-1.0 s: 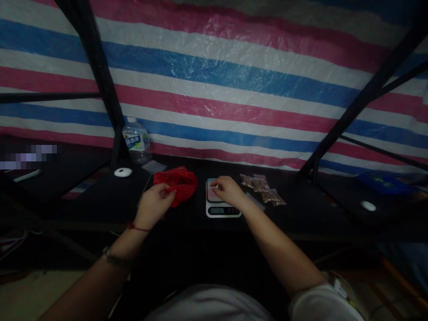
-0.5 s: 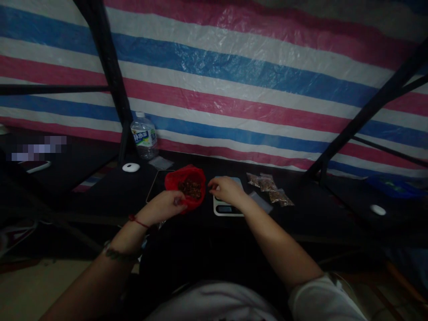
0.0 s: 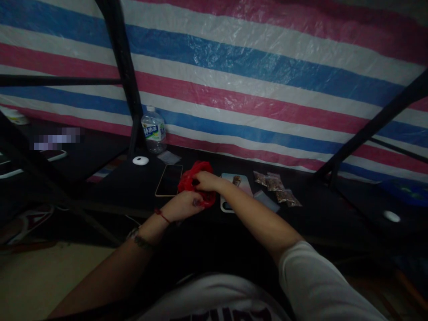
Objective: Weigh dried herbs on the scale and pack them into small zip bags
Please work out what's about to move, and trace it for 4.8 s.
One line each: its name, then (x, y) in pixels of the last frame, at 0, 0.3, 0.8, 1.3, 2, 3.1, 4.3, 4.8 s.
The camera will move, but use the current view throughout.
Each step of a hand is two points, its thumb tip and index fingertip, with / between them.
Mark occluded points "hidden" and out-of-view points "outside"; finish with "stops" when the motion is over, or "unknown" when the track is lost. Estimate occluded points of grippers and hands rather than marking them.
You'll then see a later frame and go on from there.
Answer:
small clear measuring cup: (237, 182) (237, 182) (237, 182) (237, 182) (237, 182) (240, 194) (239, 207) (242, 183)
small clear zip bag: (197, 202) (200, 198) (219, 208) (241, 216) (234, 221) (222, 207) (226, 212) (223, 216)
left hand: (205, 207)/(203, 210) (208, 203)/(210, 200) (224, 212)/(225, 186) (230, 220)/(244, 194) (243, 235)/(243, 210) (234, 212)/(229, 204) (239, 220)/(233, 207) (231, 209)/(232, 200)
right hand: (196, 187)/(192, 185) (200, 184)/(195, 184) (229, 202)/(222, 201) (248, 216)/(237, 218) (237, 227)/(231, 221) (238, 201)/(237, 187) (245, 213)/(235, 194) (240, 189)/(237, 177)

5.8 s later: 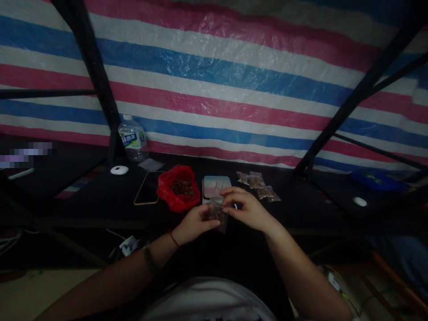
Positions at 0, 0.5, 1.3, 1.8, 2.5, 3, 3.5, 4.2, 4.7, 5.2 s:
small clear zip bag: (218, 215) (217, 217) (215, 206) (214, 209) (213, 214) (212, 217) (212, 213) (214, 216) (216, 218) (228, 204)
left hand: (220, 224)/(220, 213) (211, 208)/(212, 205) (206, 201)/(206, 201) (207, 205)/(207, 205) (209, 210)/(209, 211) (209, 212)/(210, 214) (203, 208)/(204, 211) (204, 209)/(205, 211) (216, 229)/(225, 224) (208, 222)/(211, 222)
right hand: (224, 211)/(221, 205) (219, 204)/(219, 205) (221, 199)/(221, 201) (219, 202)/(219, 203) (216, 210)/(215, 210) (213, 212)/(212, 214) (220, 208)/(219, 210) (216, 214)/(219, 213) (212, 222)/(213, 224) (232, 198)/(236, 200)

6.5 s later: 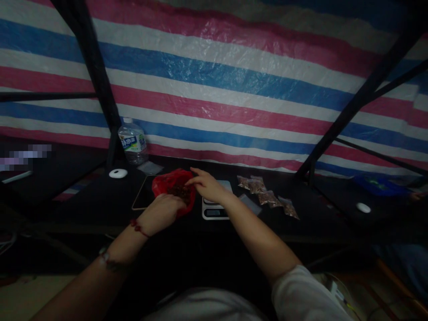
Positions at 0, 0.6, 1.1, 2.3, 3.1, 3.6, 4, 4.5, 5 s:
red plastic bag of dried herbs: (175, 189) (163, 183) (175, 196) (179, 193) (183, 196) (179, 195) stops
small clear measuring cup: hidden hidden hidden (220, 183) (187, 192) (179, 193) stops
left hand: (177, 209)/(185, 213) (133, 187)/(138, 189) (148, 195)/(153, 198) (160, 175)/(168, 172) (176, 190)/(173, 187) (166, 186)/(172, 181) stops
right hand: (197, 186)/(187, 187) (199, 176)/(190, 176) (203, 188)/(196, 187) (219, 186)/(221, 178) (194, 192)/(191, 193) (181, 201)/(176, 193) (177, 199)/(173, 191) stops

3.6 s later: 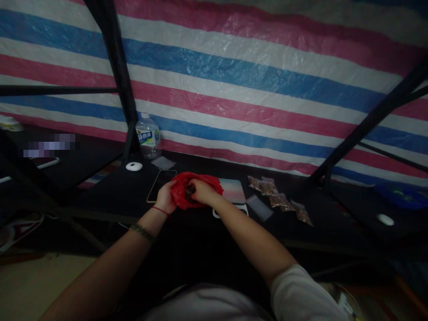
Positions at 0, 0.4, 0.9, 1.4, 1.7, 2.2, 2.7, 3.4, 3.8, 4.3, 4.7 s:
small clear measuring cup: (191, 189) (191, 188) (191, 187) (192, 186) (194, 185) (204, 183) (238, 189) stops
small clear zip bag: hidden hidden hidden hidden hidden hidden hidden (252, 200) (252, 200) (256, 200) (265, 184)
left hand: (179, 181)/(185, 177) (179, 181)/(185, 176) (178, 182)/(185, 177) (176, 181)/(183, 176) (177, 179)/(181, 174) (167, 171)/(166, 167) unknown
right hand: (192, 197)/(188, 189) (189, 195)/(185, 187) (190, 194)/(187, 187) (191, 193)/(188, 186) (194, 190)/(193, 183) (199, 191)/(201, 180) (234, 193)/(237, 187) (253, 206)/(251, 205) (256, 203)/(254, 206) (262, 197)/(260, 198) (273, 184)/(269, 182)

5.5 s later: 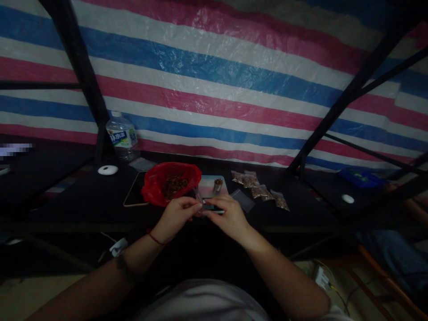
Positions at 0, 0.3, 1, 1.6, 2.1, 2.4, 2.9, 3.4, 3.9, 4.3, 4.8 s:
small clear measuring cup: (217, 186) (217, 186) (217, 186) (217, 186) (217, 186) (217, 186) (218, 186) (221, 184) (215, 181) (205, 197) (204, 204)
small clear zip bag: (199, 200) (203, 211) (205, 212) (200, 213) (197, 219) (200, 221) (195, 211) (194, 207) (192, 204) (189, 203) (192, 209)
left hand: (203, 206)/(202, 209) (205, 211)/(203, 217) (203, 217)/(199, 221) (208, 223)/(206, 208) (205, 227)/(206, 208) (204, 226)/(207, 210) (203, 221)/(201, 199) (202, 215)/(198, 197) (200, 210)/(196, 193) (199, 210)/(195, 191) (203, 217)/(200, 197)
right hand: (205, 211)/(204, 204) (203, 216)/(200, 219) (214, 208)/(210, 210) (209, 214)/(198, 214) (201, 219)/(196, 218) (198, 223)/(197, 223) (216, 194)/(218, 186) (219, 187)/(221, 182) (214, 186)/(218, 178) (204, 204)/(205, 192) (205, 211)/(201, 199)

